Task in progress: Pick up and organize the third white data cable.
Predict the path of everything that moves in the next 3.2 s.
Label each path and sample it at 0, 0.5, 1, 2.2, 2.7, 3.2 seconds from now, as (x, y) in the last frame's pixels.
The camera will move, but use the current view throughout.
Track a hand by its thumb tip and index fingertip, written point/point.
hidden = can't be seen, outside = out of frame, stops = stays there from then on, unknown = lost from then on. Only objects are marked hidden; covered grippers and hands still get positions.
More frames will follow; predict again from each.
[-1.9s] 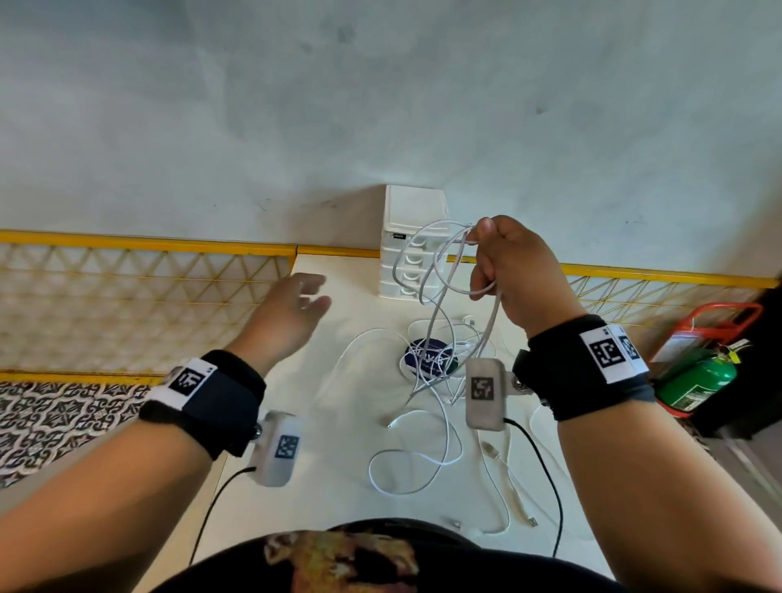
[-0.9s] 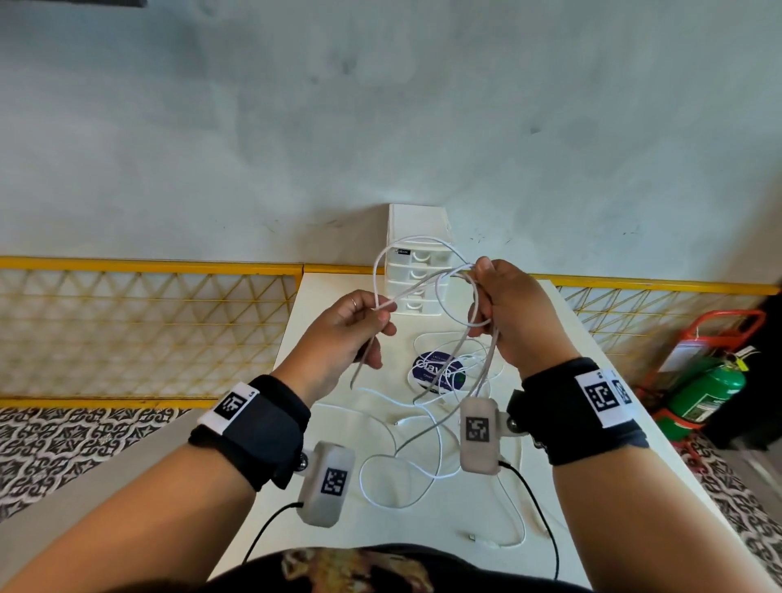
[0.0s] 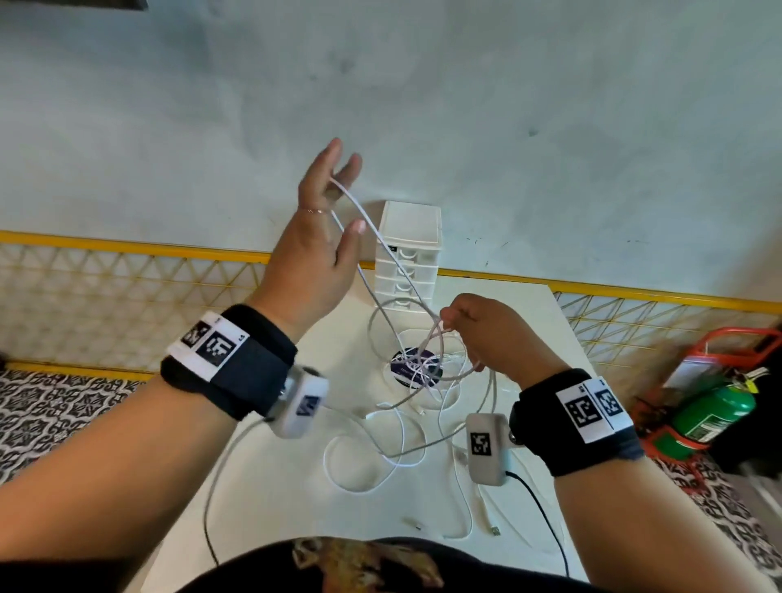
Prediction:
tangle of white cables: (413, 342) (466, 341) (479, 352) (468, 371) (456, 379) (453, 393)
left hand: (353, 221)/(342, 154) (245, 322)/(261, 307) (179, 399)/(223, 386) (427, 363)/(434, 351) (282, 155)/(311, 169) (281, 234)/(262, 204)
right hand: (445, 307)/(448, 327) (537, 280)/(530, 295) (583, 290)/(567, 295) (493, 296)/(490, 312) (486, 338)/(491, 352) (491, 343)/(489, 357)

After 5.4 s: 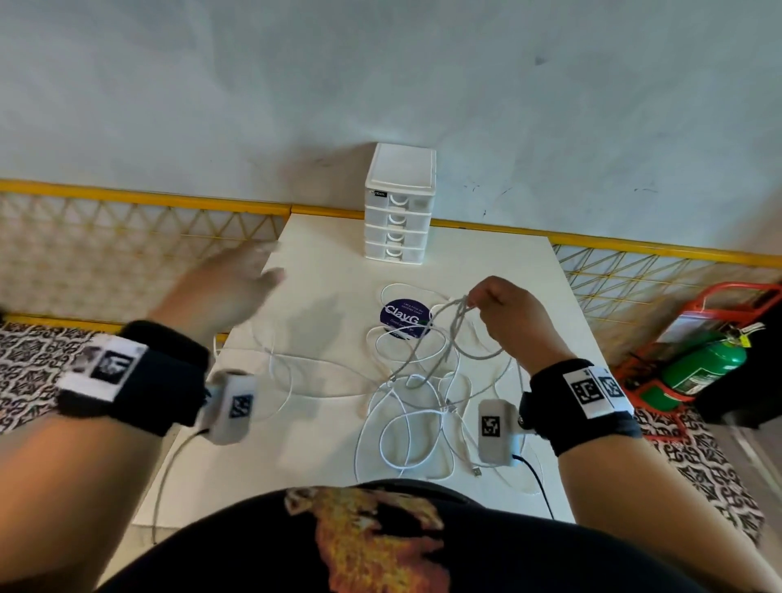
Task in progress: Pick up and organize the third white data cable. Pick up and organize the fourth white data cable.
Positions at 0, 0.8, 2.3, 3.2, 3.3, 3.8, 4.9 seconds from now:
tangle of white cables: (434, 361) (421, 335) (407, 338) (408, 327) (411, 327) (387, 334) (378, 367)
left hand: (301, 270)/(295, 243) (362, 227)/(373, 241) (233, 49)/(252, 61) (279, 118)/(300, 146) (216, 87)/(241, 106) (337, 103)/(362, 119) (272, 291)/(262, 241)
right hand: (480, 297)/(469, 307) (467, 287)/(461, 293) (419, 302)/(418, 311) (435, 273)/(424, 276) (446, 280)/(430, 281) (366, 285)/(361, 279) (434, 354)/(435, 347)

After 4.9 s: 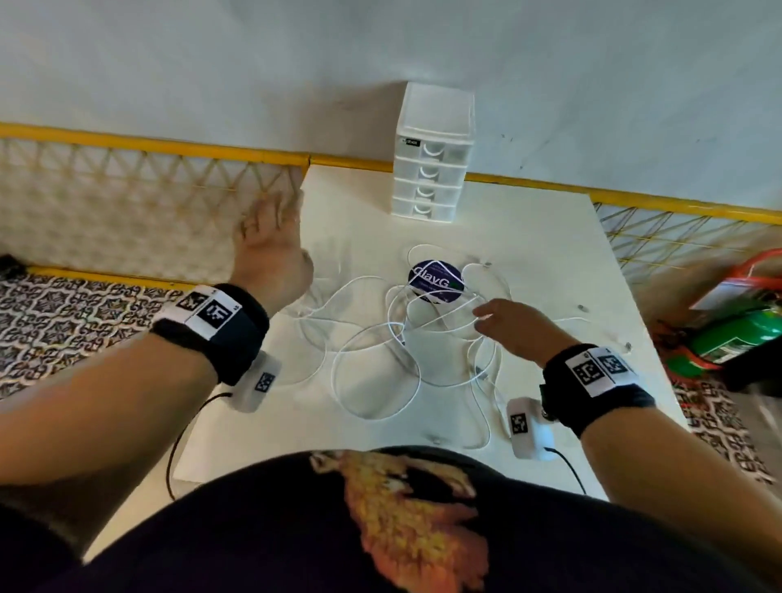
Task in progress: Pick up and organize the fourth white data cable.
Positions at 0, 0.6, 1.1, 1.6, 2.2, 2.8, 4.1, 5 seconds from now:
tangle of white cables: (409, 333) (436, 319) (420, 309) (508, 378) stops
white data cable with cream plug: hidden hidden hidden hidden hidden hidden (460, 261) (493, 272)
white data cable: hidden (555, 309) (555, 309) (555, 309) (555, 309) (555, 309) (555, 309) (559, 266)
left hand: (302, 252)/(290, 195) (268, 306)/(264, 303) (321, 280)/(318, 297) (357, 328)/(363, 324) (467, 338)/(476, 337) (547, 324)/(556, 323) (469, 160)/(488, 174) (505, 221)/(521, 229)
right hand: (475, 322)/(473, 314) (552, 414)/(542, 384) (532, 385)/(526, 372) (447, 409)/(438, 378) (589, 395)/(585, 387) (566, 393)/(575, 387) (577, 353)/(575, 358) (577, 237)/(584, 236)

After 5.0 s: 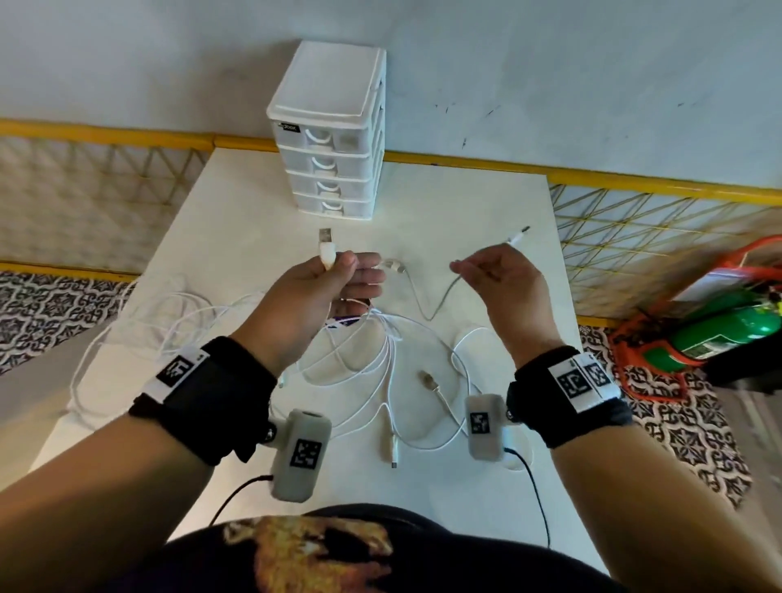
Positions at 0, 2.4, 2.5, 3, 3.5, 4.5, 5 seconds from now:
white data cable with cream plug: (332, 324) (2, 511) (73, 495) (180, 473) (189, 477) (178, 452) (29, 407)
white data cable: (440, 303) (131, 417) (157, 397) (216, 456) (226, 462) (212, 424) (98, 393)
white data cable: hidden (440, 453) (440, 453) (440, 453) (413, 430) (293, 415) (55, 447)
left hand: (347, 256)/(376, 262) (135, 432)/(178, 429) (166, 379)/(196, 418) (260, 338)/(279, 366) (251, 343)/(277, 369) (222, 322)/(261, 346) outside
right hand: (462, 265)/(470, 266) (477, 457)/(485, 441) (465, 463)/(485, 439) (461, 436)/(474, 425) (443, 421)/(454, 405) (350, 345)/(341, 367) (275, 395)/(279, 421)

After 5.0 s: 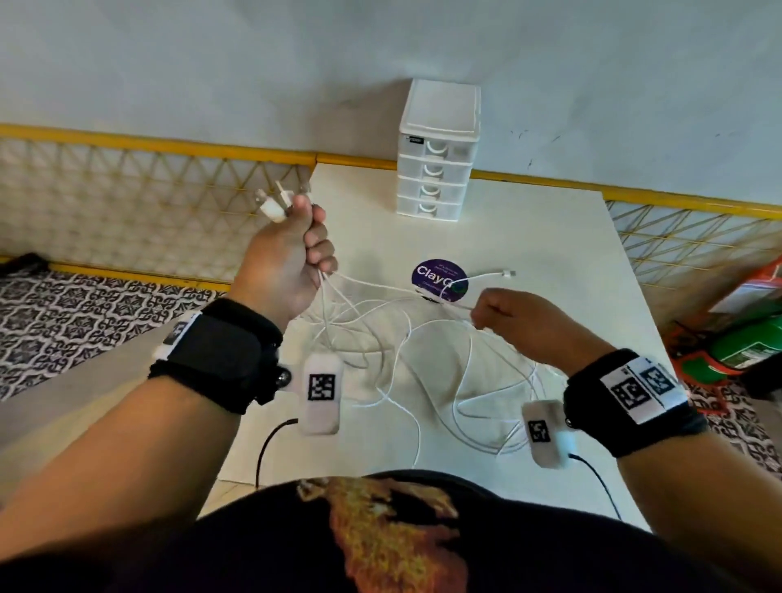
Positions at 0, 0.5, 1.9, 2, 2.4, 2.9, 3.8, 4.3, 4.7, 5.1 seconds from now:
white data cable with cream plug: (321, 300) (166, 348) (81, 425) (85, 423) (86, 371) (150, 312) (271, 329) (193, 413) (151, 428) (82, 451)
white data cable: (340, 306) (196, 362) (107, 444) (111, 442) (104, 385) (168, 316) (288, 316) (210, 397) (169, 418) (119, 456)
white data cable: (409, 293) (359, 362) (172, 433) (177, 433) (183, 395) (219, 372) (346, 425) (260, 420) (222, 451) (192, 482)
white data cable: hidden (315, 331) (315, 331) (315, 331) (331, 351) (370, 312) (330, 326) (275, 387) (240, 408) (264, 373)
left hand: (304, 195)/(323, 218) (150, 235)/(165, 261) (62, 296)/(76, 321) (60, 293)/(76, 320) (43, 249)/(66, 280) (131, 182)/(163, 200) (255, 175)/(290, 205) (143, 297)/(186, 314) (135, 336)/(160, 335) (68, 346)/(86, 350)
right hand: (470, 312)/(478, 329) (596, 331)/(610, 358) (293, 415)/(301, 405) (306, 423)/(308, 404) (342, 374)/(344, 371) (375, 270)/(361, 262) (389, 291)/(378, 301) (324, 336)/(293, 312) (286, 339)/(282, 345) (320, 355)/(317, 359)

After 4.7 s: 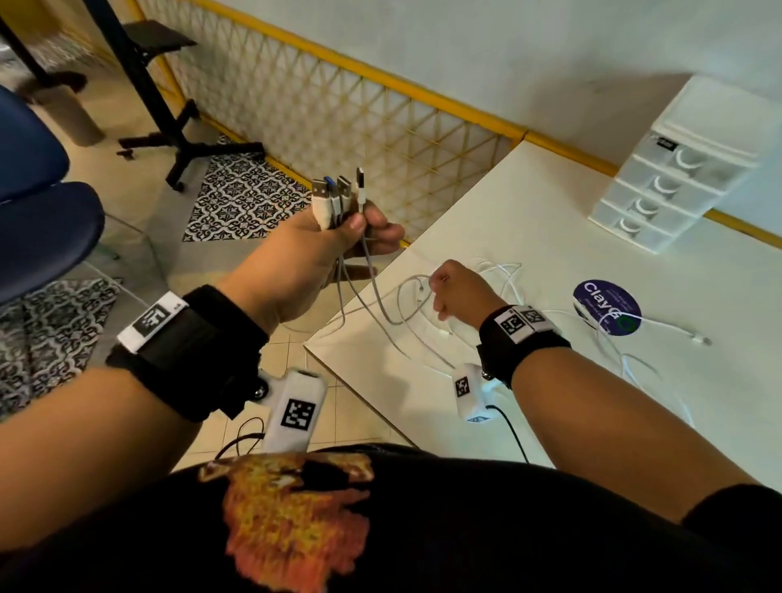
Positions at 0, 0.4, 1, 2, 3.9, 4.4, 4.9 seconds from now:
white data cable with cream plug: (340, 293) (292, 284) (284, 248) (275, 231) (289, 232) (382, 262) (474, 292)
white data cable: (354, 293) (311, 302) (304, 268) (292, 252) (331, 219) (403, 263) (474, 308)
white data cable: (391, 340) (361, 352) (364, 324) (346, 290) (377, 270) (401, 301) (478, 315)
white data cable: (397, 318) (415, 303) (405, 286) (392, 290) (378, 256) (416, 303) (480, 281)
left hand: (360, 215)/(382, 221) (316, 200)/(329, 208) (288, 144)/(302, 153) (263, 132)/(281, 139) (317, 111)/(336, 120) unknown
right hand: (438, 285)/(433, 289) (457, 315)/(451, 318) (527, 289)/(520, 273) (435, 287)/(434, 286) (402, 234)/(415, 205) (464, 380)/(455, 345) (675, 320)/(659, 325)

